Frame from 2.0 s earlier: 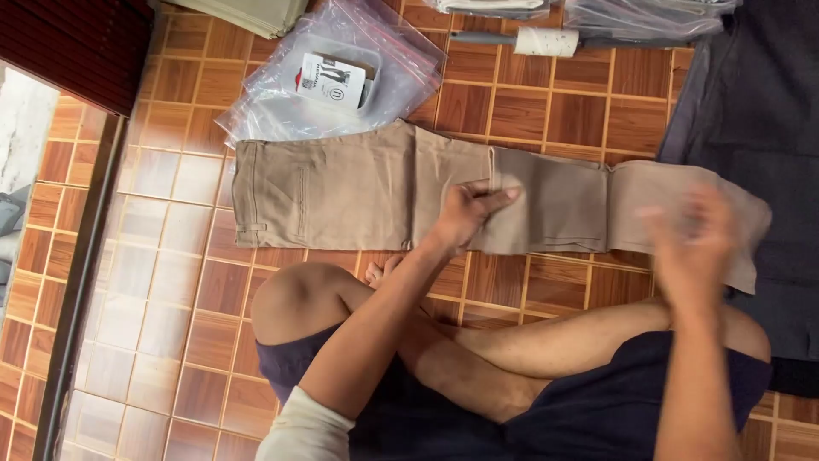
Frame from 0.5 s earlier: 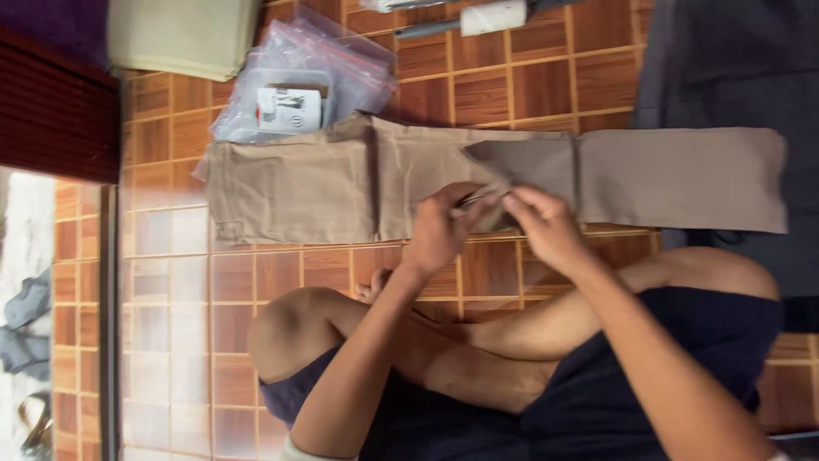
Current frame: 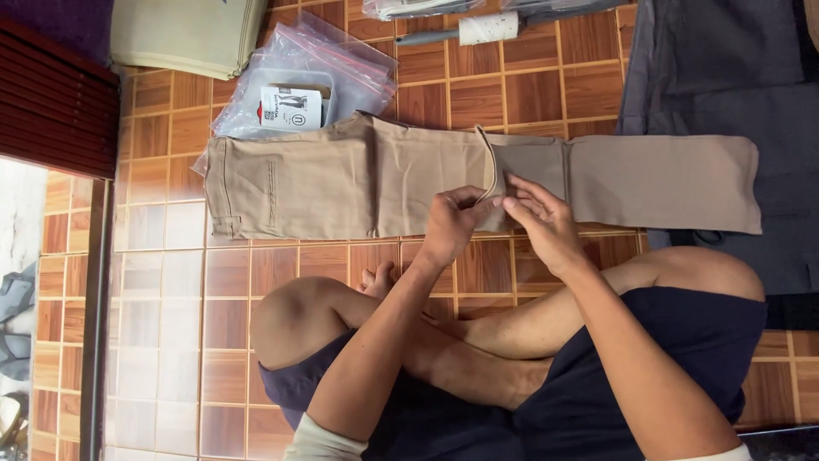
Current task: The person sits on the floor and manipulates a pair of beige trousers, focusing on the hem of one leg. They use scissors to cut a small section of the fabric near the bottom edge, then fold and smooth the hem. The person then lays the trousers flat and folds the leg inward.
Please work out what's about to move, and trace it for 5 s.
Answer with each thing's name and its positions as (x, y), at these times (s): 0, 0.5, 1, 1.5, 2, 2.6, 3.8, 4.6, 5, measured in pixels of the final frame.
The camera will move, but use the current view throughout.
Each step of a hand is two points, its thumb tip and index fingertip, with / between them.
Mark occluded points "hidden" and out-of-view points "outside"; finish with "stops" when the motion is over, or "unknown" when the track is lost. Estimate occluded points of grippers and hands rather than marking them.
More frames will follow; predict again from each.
beige trousers: (467, 182) (457, 174) (449, 165) stops
left hand: (498, 203)/(497, 200) (496, 184)/(504, 189) (490, 169)/(482, 157) (465, 165)/(474, 166) (478, 180)/(487, 166) (456, 173)/(465, 173) (452, 146)/(480, 169) (478, 163)/(467, 160) (491, 164)/(490, 159)
right hand: (505, 201)/(511, 176) (512, 186)/(514, 170) (516, 181)/(519, 158) (535, 173)/(533, 161) (521, 179)/(505, 168) (515, 212)/(516, 205) (542, 170)/(530, 166) (514, 174)/(546, 157) (506, 169)/(510, 162)

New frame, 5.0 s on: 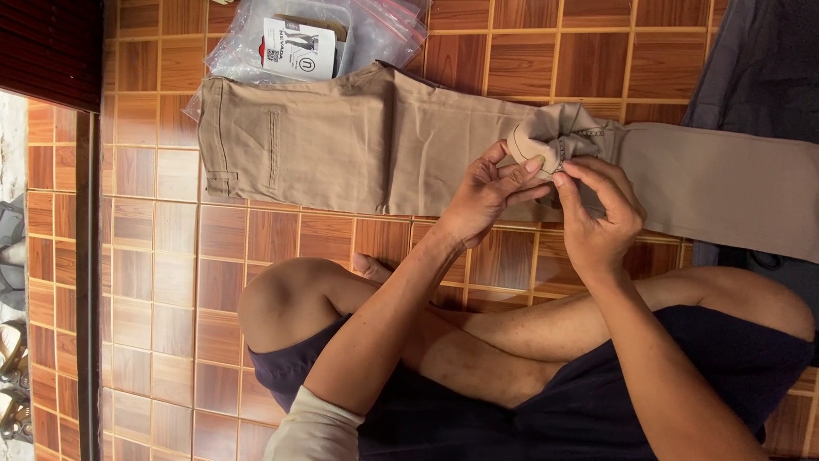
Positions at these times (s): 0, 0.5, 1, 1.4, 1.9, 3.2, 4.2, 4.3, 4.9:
left hand: (538, 162)/(535, 153) (543, 163)/(542, 154) (533, 154)/(532, 146) (487, 133)/(488, 131) (574, 234)/(581, 204) (555, 238)/(566, 205) (553, 236)/(550, 217) (541, 222)/(547, 203) (561, 174)/(565, 179)
right hand: (555, 171)/(564, 164) (557, 170)/(571, 160) (585, 169)/(580, 171) (525, 213)/(524, 228) (595, 168)/(573, 162) (615, 168)/(607, 159) (606, 173)/(607, 163) (598, 193)/(600, 166) (596, 188)/(583, 159)

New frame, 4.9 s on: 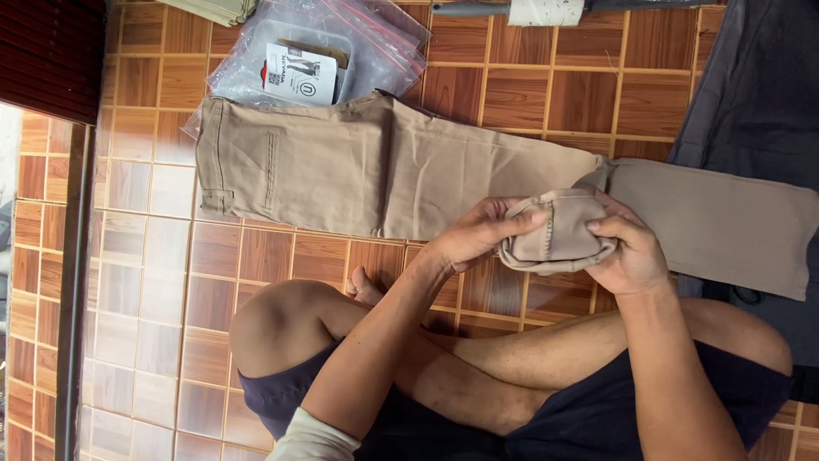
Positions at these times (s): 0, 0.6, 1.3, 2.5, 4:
left hand: (554, 215)/(558, 217) (558, 251)/(558, 232) (560, 226)/(554, 211) (547, 236)/(530, 229) (519, 186)/(523, 190)
right hand: (587, 225)/(575, 196) (573, 235)/(567, 215) (555, 211)/(559, 206) (546, 222)/(552, 215) (582, 190)/(577, 194)

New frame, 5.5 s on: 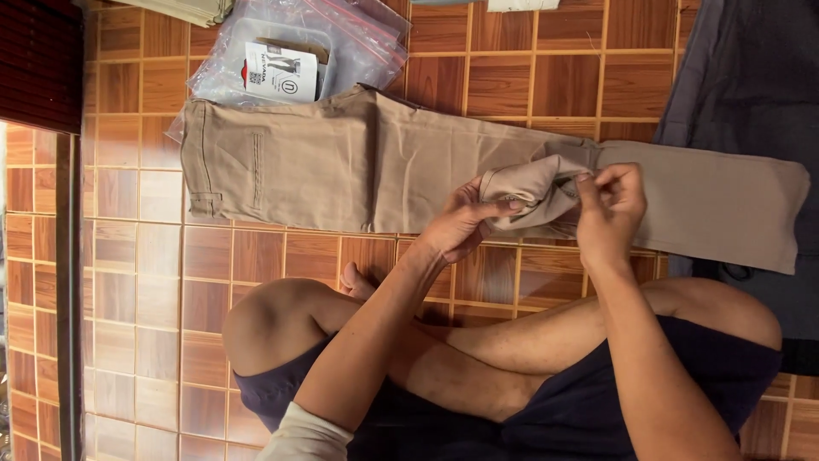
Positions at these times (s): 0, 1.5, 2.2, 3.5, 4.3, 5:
left hand: (525, 204)/(518, 178) (526, 212)/(524, 165) (532, 213)/(541, 178) (523, 204)/(521, 195) (527, 206)/(527, 183) (527, 194)/(535, 194)
right hand: (590, 175)/(603, 181) (542, 190)/(546, 183) (539, 198)/(541, 183) (556, 188)/(558, 192) (545, 197)/(545, 201) (546, 196)/(541, 201)

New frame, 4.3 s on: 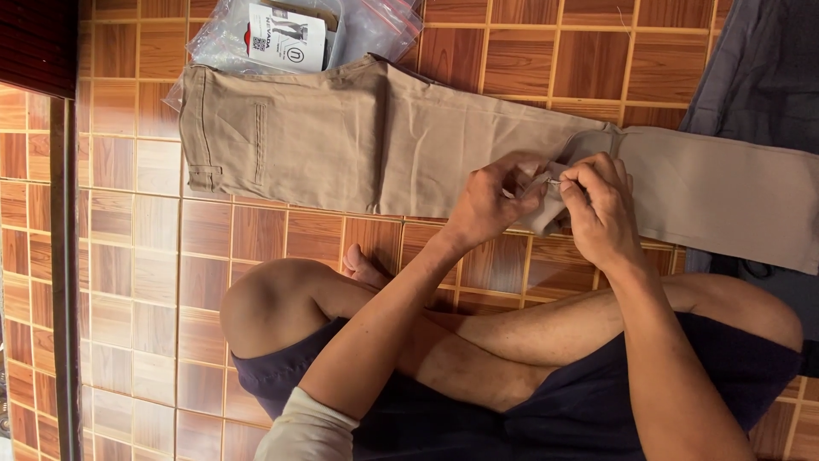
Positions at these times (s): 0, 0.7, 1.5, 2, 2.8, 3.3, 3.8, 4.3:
black-handled scissors: (759, 265) (759, 265) (759, 265) (759, 265) (759, 265) (759, 265) (759, 265) outside
right hand: (564, 183)/(564, 188) (565, 181)/(559, 187) (570, 170)/(563, 174) (571, 173)/(570, 170) (780, 235)/(797, 235) (786, 258)/outside (767, 269)/(813, 263) (786, 286)/(818, 262)

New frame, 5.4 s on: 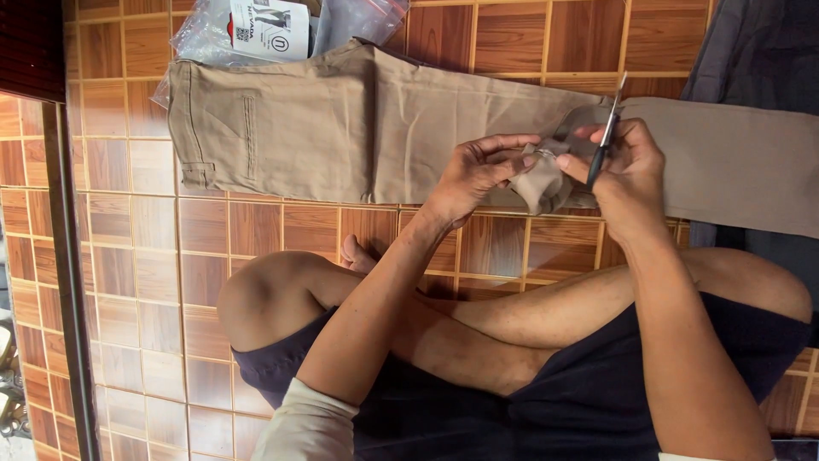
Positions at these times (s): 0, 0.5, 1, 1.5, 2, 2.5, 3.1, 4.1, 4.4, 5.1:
black-handled scissors: (609, 132) (585, 184) (600, 155) (617, 139) (624, 138) (632, 136) (641, 139) (629, 138) (629, 147) (660, 139)
left hand: (531, 163)/(538, 142) (526, 158)/(531, 135) (549, 171)/(551, 145) (547, 175)/(545, 166) (549, 174)/(553, 172) (549, 182)/(555, 162) (549, 173)/(547, 167) (547, 169)/(547, 161) (540, 162)/(543, 142) (536, 170)/(530, 152)
right hand: (559, 160)/(597, 140) (585, 211)/(623, 188) (550, 170)/(583, 145) (564, 166)/(600, 143) (565, 170)/(598, 146) (562, 175)/(596, 148) (564, 173)/(601, 143) (549, 176)/(603, 136) (550, 180)/(609, 135) (597, 139)/(635, 130)

